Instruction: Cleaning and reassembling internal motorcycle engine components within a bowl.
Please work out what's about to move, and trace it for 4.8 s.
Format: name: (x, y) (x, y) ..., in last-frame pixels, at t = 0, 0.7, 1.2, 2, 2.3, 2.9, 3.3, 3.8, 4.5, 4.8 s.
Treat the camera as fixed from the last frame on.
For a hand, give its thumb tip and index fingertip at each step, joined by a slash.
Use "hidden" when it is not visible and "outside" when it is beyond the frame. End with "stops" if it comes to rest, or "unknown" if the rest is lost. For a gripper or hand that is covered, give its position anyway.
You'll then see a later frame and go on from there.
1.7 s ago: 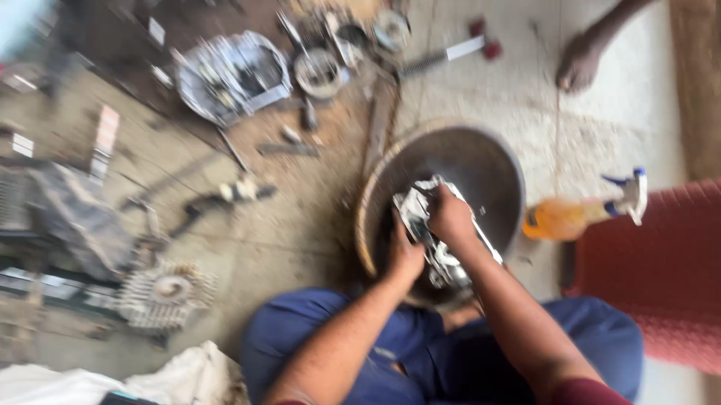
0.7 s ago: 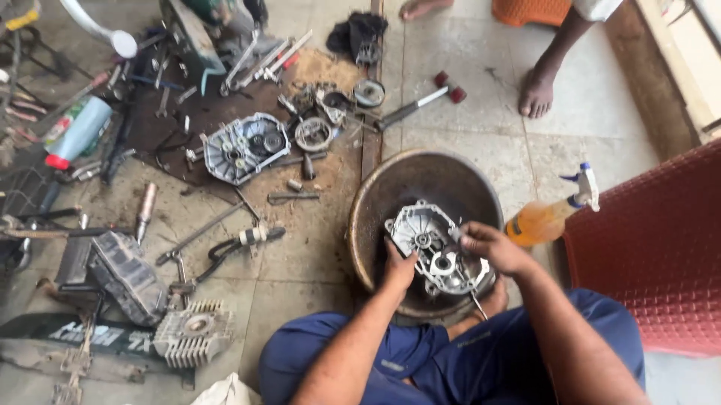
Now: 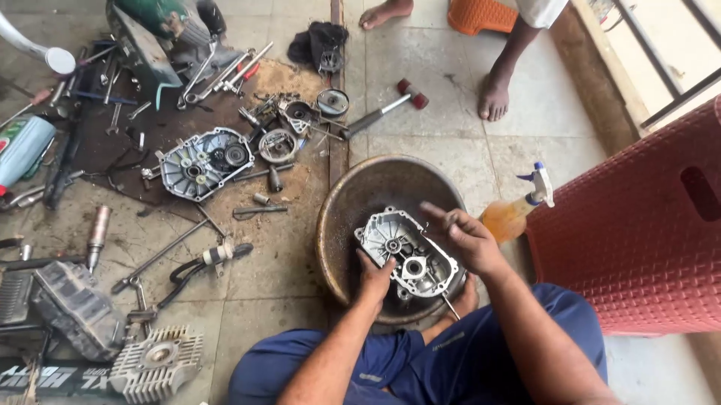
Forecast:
small metal scraper blade: (434, 226) (413, 241) (411, 230) hidden hidden hidden hidden hidden (419, 179) (398, 202)
right hand: (449, 231)/(445, 232) (415, 247)/(416, 247) (417, 238)/(414, 228) (385, 221)/(387, 215) (383, 220)/(381, 209) (388, 224)/(394, 216) (391, 231)/(388, 214) (403, 223)/(405, 199) (421, 188)/(421, 180) (399, 203)/(400, 199)

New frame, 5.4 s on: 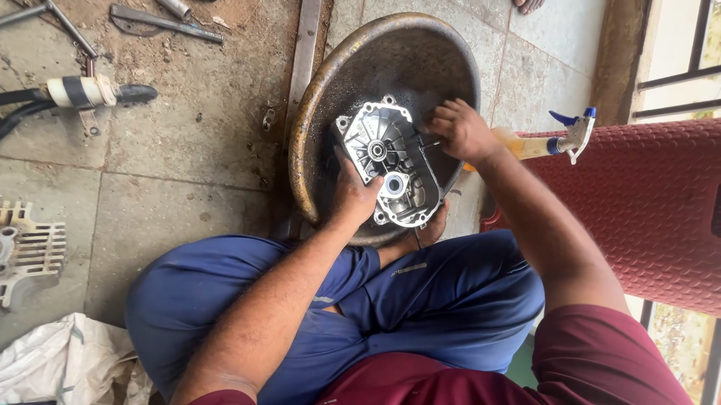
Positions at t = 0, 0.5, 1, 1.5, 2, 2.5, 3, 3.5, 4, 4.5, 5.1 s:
small metal scraper blade: (424, 129) (411, 106) (420, 115) (437, 138) (419, 134) (419, 138) (419, 135) (421, 139) (422, 141) (420, 138) (444, 147)
right hand: (443, 141)/(424, 128) (416, 107)/(415, 101) (425, 120)/(421, 110) (446, 144)/(435, 136) (439, 141)/(427, 130) (441, 142)/(434, 134) (438, 136)/(432, 130) (428, 139)/(428, 139) (429, 138)/(429, 139) (439, 140)/(432, 135) (454, 149)/(457, 139)

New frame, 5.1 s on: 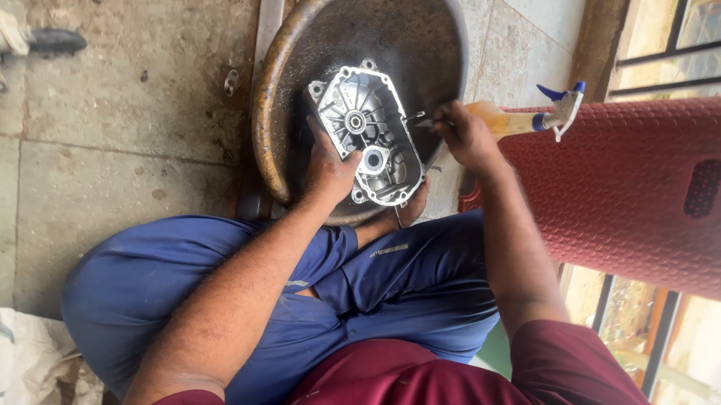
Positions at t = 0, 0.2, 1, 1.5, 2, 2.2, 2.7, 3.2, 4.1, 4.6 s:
silver crankcase half: (368, 136) (369, 136) (368, 134) (368, 136) (367, 133) (366, 134) (370, 136) (396, 148) (440, 180) (391, 147)
small metal scraper blade: (427, 124) (411, 118) (415, 116) (446, 146) (451, 166) (445, 180) (475, 145) (498, 135) (537, 179) (507, 123)
left hand: (359, 156)/(305, 118) (359, 156)/(305, 118) (354, 149)/(324, 120) (352, 148)/(311, 111) (350, 140)/(310, 110) (353, 142)/(311, 110) (350, 143)/(306, 114) (385, 162)/(320, 115) (413, 194)/(381, 150) (370, 157)/(327, 96)
right hand: (438, 126)/(441, 116) (418, 120)/(422, 113) (422, 121)/(427, 118) (449, 153)/(450, 145) (467, 174)/(457, 172) (449, 188)/(441, 185) (503, 149)/(489, 142) (493, 145)/(491, 138) (527, 161)/(543, 157) (504, 134)/(502, 128)

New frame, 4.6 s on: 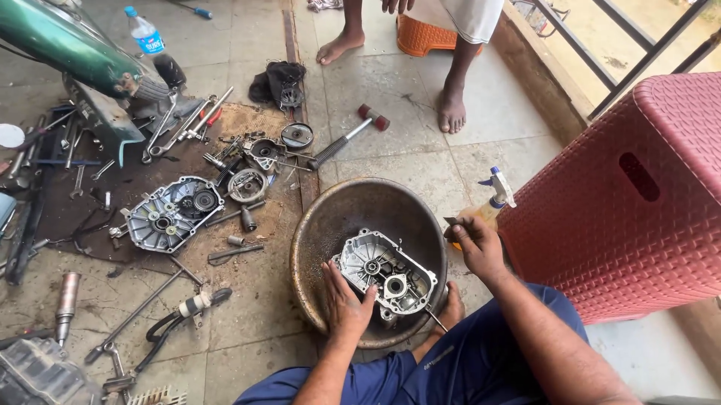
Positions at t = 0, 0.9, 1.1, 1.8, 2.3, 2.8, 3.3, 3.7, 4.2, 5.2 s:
small metal scraper blade: (454, 222) (420, 248) (404, 249) (430, 270) (438, 284) (434, 294) (422, 310) (419, 310) (414, 311) (429, 299)
left hand: (374, 286)/(329, 263) (383, 295)/(334, 270) stops
right hand: (457, 229)/(454, 226) (429, 250)/(425, 244) (410, 250)/(408, 245) (431, 268)/(432, 265) (444, 284)/(441, 276) (433, 281)/(435, 275) (427, 315)/(429, 306) (437, 304)/(439, 296) (421, 324)/(420, 317) (432, 294)/(436, 291)

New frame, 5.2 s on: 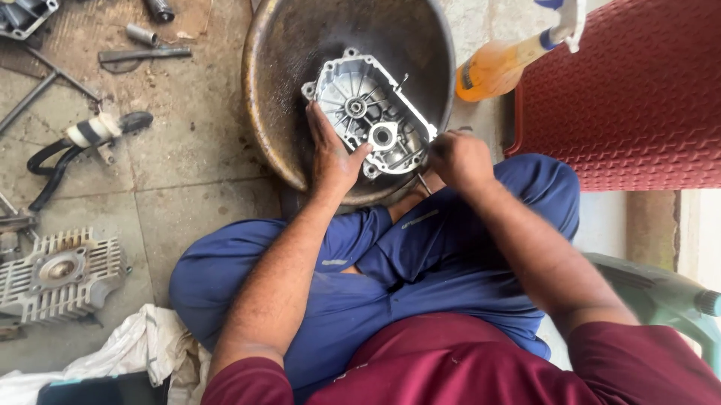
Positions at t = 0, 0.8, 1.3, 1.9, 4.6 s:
silver crankcase half: (370, 115) (368, 120) (369, 119) (371, 114) (395, 133)
small metal scraper blade: (425, 158) (380, 143) hidden hidden (432, 124)
left hand: (370, 148)/(310, 105) (312, 107)/(312, 86) (314, 110)/(324, 91) (323, 105)/(322, 82) outside
right hand: (430, 152)/(435, 149) (388, 149)/(390, 145) (351, 124)/(338, 120) (420, 174)/(408, 157) (431, 139)/(441, 115)

